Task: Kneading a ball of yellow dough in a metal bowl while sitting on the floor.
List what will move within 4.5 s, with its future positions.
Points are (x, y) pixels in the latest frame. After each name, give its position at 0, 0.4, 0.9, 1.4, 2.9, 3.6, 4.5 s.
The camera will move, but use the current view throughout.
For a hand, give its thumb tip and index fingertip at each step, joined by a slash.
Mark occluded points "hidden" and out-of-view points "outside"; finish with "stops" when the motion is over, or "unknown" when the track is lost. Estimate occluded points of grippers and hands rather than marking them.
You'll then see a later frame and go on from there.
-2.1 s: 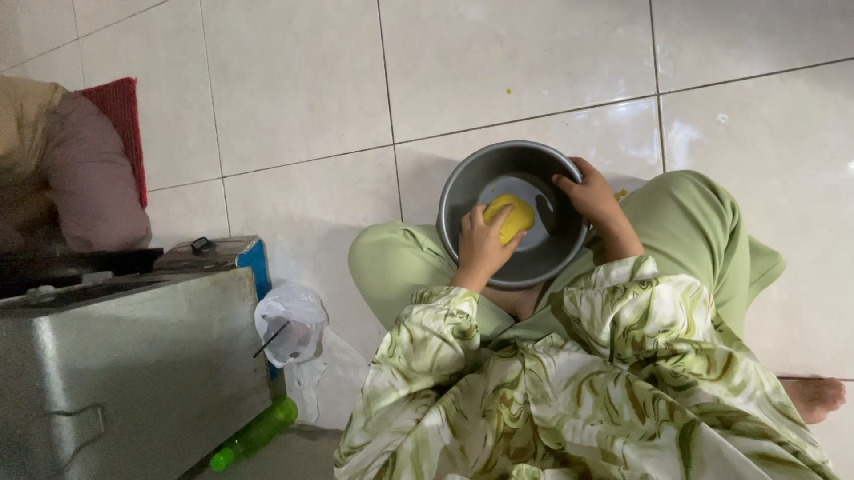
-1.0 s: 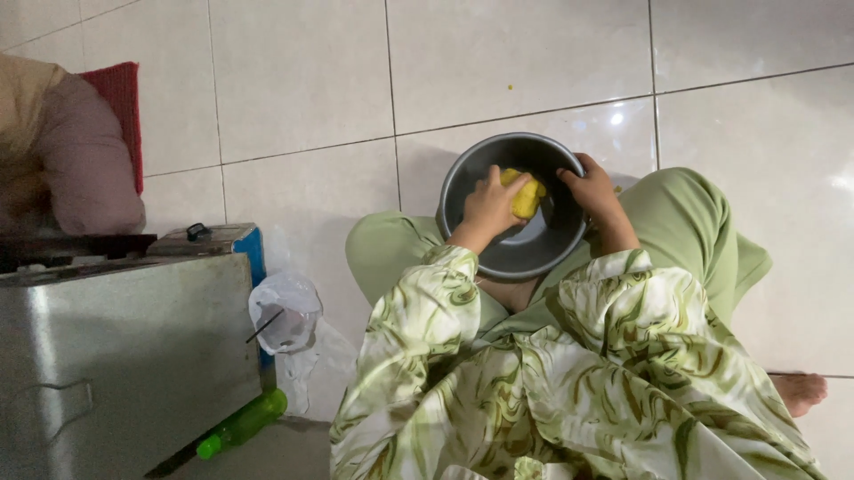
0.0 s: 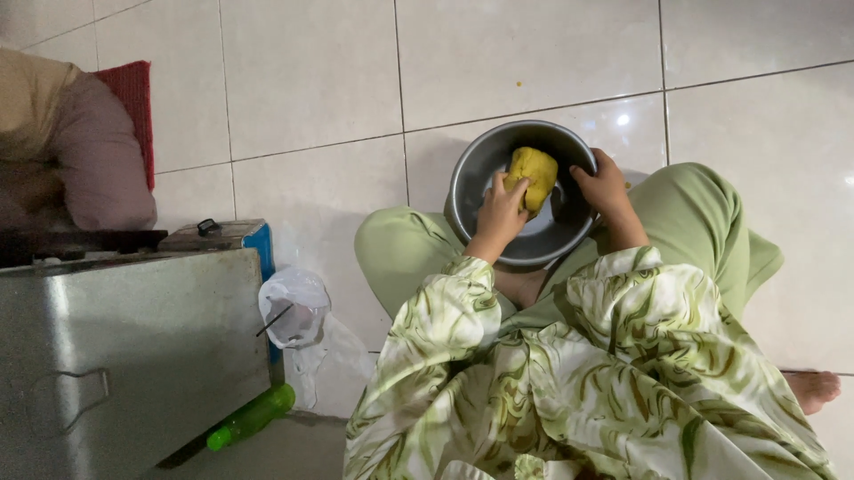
yellow dough ball: (530, 179) (525, 189) (513, 184) (513, 208) (511, 205) (519, 211) (517, 201)
left hand: (524, 213)/(527, 184) (538, 227)/(502, 175) (520, 216)/(498, 182) (492, 226)/(506, 183) (494, 222)/(500, 178) (510, 240)/(508, 191) (498, 217)/(509, 176)
right hand: (574, 169)/(582, 153) (545, 170)/(536, 148) (510, 181)/(512, 154) (515, 237)/(517, 180) (520, 228)/(516, 179) (517, 234)/(518, 191) (524, 223)/(524, 176)

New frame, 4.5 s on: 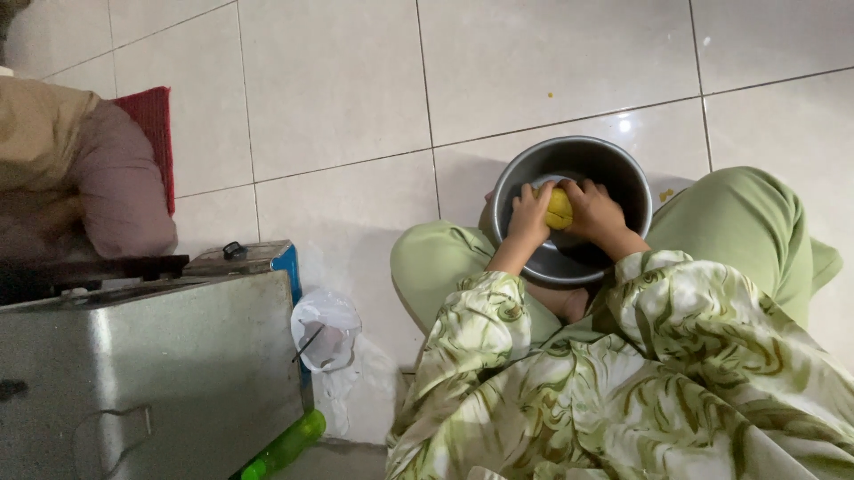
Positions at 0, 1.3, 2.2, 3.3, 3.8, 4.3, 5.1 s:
yellow dough ball: (559, 208) (558, 208) (555, 215) (565, 198) (541, 222) (537, 199) (543, 204)
left hand: (540, 225)/(551, 183) (543, 230)/(540, 193) (536, 198)/(543, 186) (512, 196)/(510, 175) (511, 190)/(508, 166) stops
right hand: (567, 231)/(565, 183) (550, 233)/(552, 194) (546, 237)/(554, 202) (567, 205)/(583, 174) (538, 225)/(544, 197) (536, 211)/(538, 183) (533, 233)/(538, 186)

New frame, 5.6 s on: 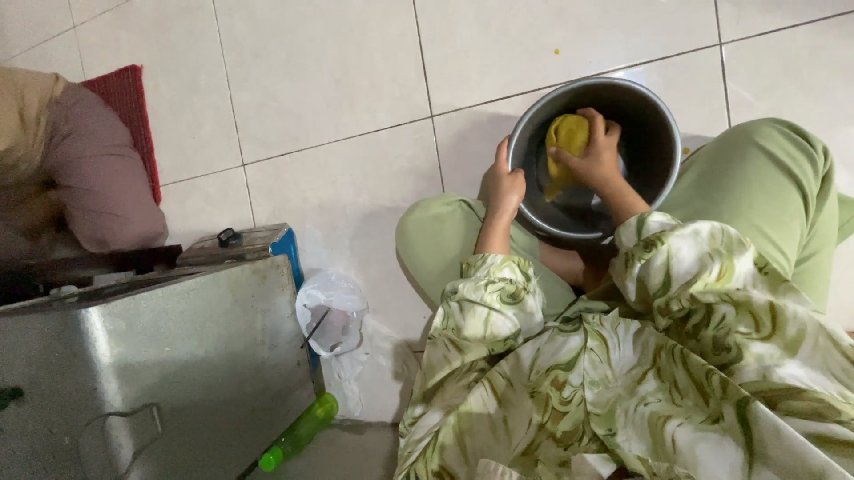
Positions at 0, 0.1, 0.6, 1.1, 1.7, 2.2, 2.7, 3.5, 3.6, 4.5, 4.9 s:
yellow dough ball: (568, 147) (583, 147) (581, 163) (589, 161) (609, 164) (581, 175) (600, 174) (591, 171) (604, 161) (616, 158) (582, 168)
left hand: (516, 171)/(512, 140) (518, 173)/(511, 142) (521, 175)/(513, 141) (602, 181)/(583, 129) (593, 155)/(572, 119) (562, 149)/(562, 143) (589, 150)/(586, 146) (551, 149)/(555, 149) (561, 146)/(562, 149) (598, 155)/(594, 126) (586, 176)/(584, 141)
right hand: (551, 153)/(582, 111) (565, 155)/(596, 110) (572, 183)/(578, 141) (583, 195)/(596, 129) (642, 131)/(632, 103) (589, 148)/(598, 155) (620, 136)/(609, 142) (593, 163)/(596, 153) (608, 155)/(608, 146) (650, 135)/(633, 123) (588, 152)/(588, 147)

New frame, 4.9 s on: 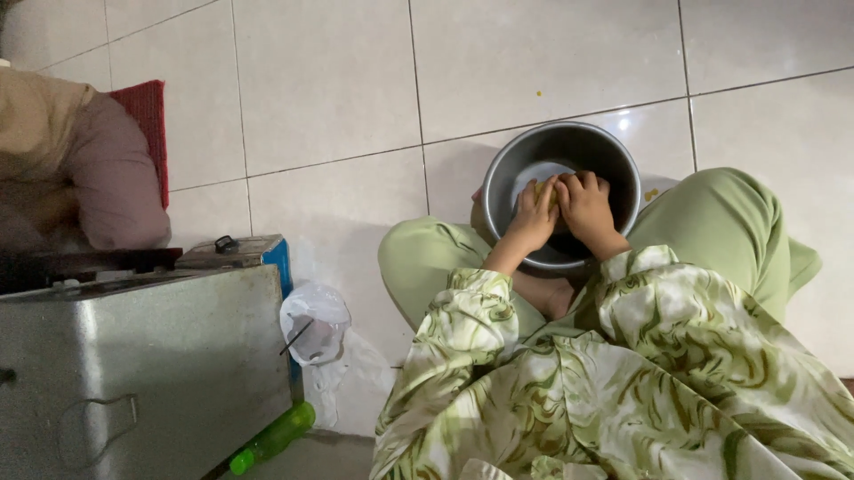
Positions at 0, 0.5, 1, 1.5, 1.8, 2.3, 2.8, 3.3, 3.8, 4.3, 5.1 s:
yellow dough ball: (552, 199) (560, 200) (544, 180) (532, 198) (551, 184) (556, 203) (544, 197) (545, 188) (554, 176) (556, 179) (556, 191)
left hand: (557, 206)/(556, 174) (500, 171)/(498, 138) (488, 176)/(487, 145) (488, 175)/(489, 145) (494, 176)/(486, 148) (534, 172)/(536, 176) (527, 188)/(527, 169) (502, 158)/(519, 167) (531, 162)/(537, 167) (543, 169)/(534, 156) (531, 170)/(537, 186)
right hand: (557, 185)/(558, 180) (537, 232)/(529, 194) (543, 202)/(543, 157) (535, 211)/(526, 184) (543, 189)/(550, 164) (558, 181)/(570, 176) (541, 221)/(530, 177) (529, 200)/(560, 158) (551, 172)/(572, 152) (567, 156)/(578, 147) (570, 165)/(569, 160)

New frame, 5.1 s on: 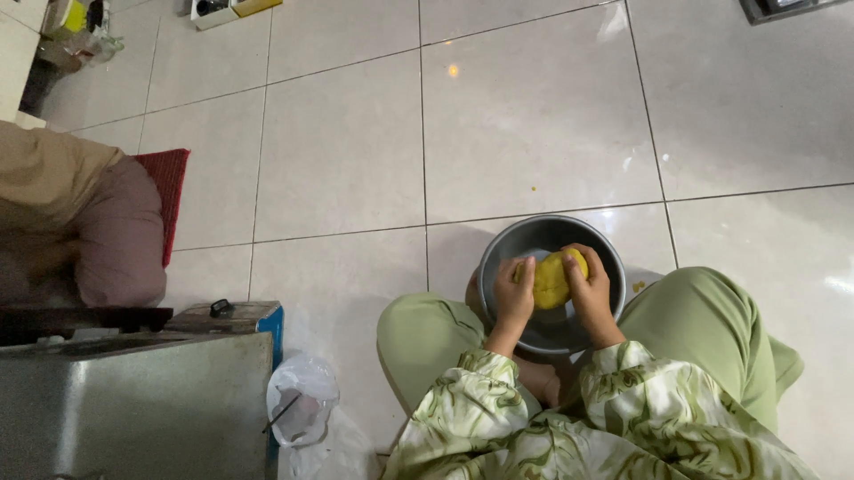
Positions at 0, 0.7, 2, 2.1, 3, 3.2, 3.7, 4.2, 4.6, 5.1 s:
yellow dough ball: (552, 277) (548, 282) (559, 288) (559, 290) (559, 276) (564, 274) (571, 290) (560, 289) (566, 288) (564, 278)
left hand: (531, 257)/(535, 272) (540, 260)/(536, 265) (576, 310)/(562, 282) (575, 316)/(565, 279) (559, 304)/(579, 254) (573, 300)/(583, 248) (578, 305)/(580, 262) (563, 319)/(583, 269) (566, 308)/(584, 268) (561, 306)/(576, 261)
right hand: (565, 255)/(564, 250) (566, 265)/(562, 255) (576, 316)/(566, 284) (578, 321)/(562, 287) (647, 242)/(648, 233) (595, 247)/(608, 232) (601, 249)/(608, 238) stops

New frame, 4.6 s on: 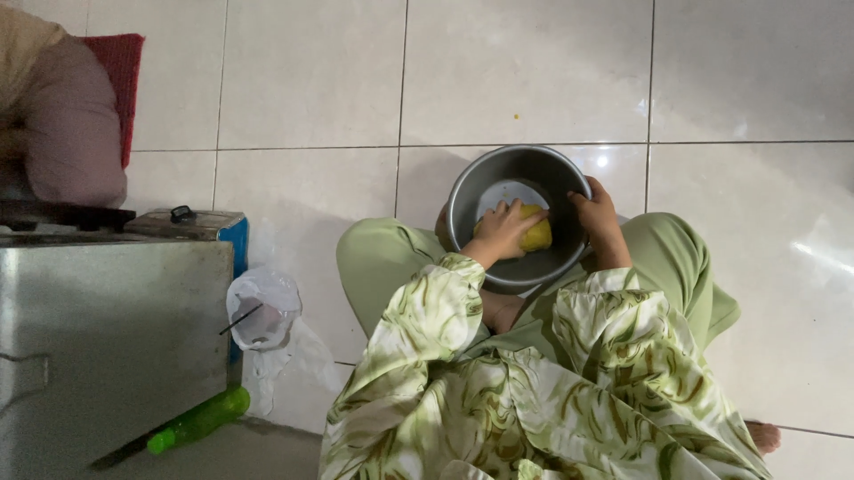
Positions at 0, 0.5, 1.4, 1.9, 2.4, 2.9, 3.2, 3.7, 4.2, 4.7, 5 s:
yellow dough ball: (524, 229) (524, 219) (537, 216) (524, 226) (529, 230) (511, 225) (507, 227) (482, 235) (486, 226) (490, 216) (497, 202)
metal bowl: (520, 216) (517, 216) (514, 223) (516, 219) (513, 225) (513, 224) (509, 223) (497, 227) stops
left hand: (521, 249)/(545, 211) (518, 248)/(539, 203) (550, 235)/(553, 207) (517, 243)/(527, 202) (534, 254)/(544, 217) (510, 253)/(509, 209) (496, 255)/(495, 208) (444, 190)/(453, 162) stops
right hand: (570, 195)/(574, 179) (569, 193)/(572, 177) (565, 199)/(564, 177) (567, 200)/(569, 176) (561, 199)/(559, 172) (560, 200)/(560, 173) (526, 220)/(524, 174) (491, 261)/(487, 209) (483, 251)/(481, 211) (488, 246)/(488, 201) (497, 227)/(495, 187)

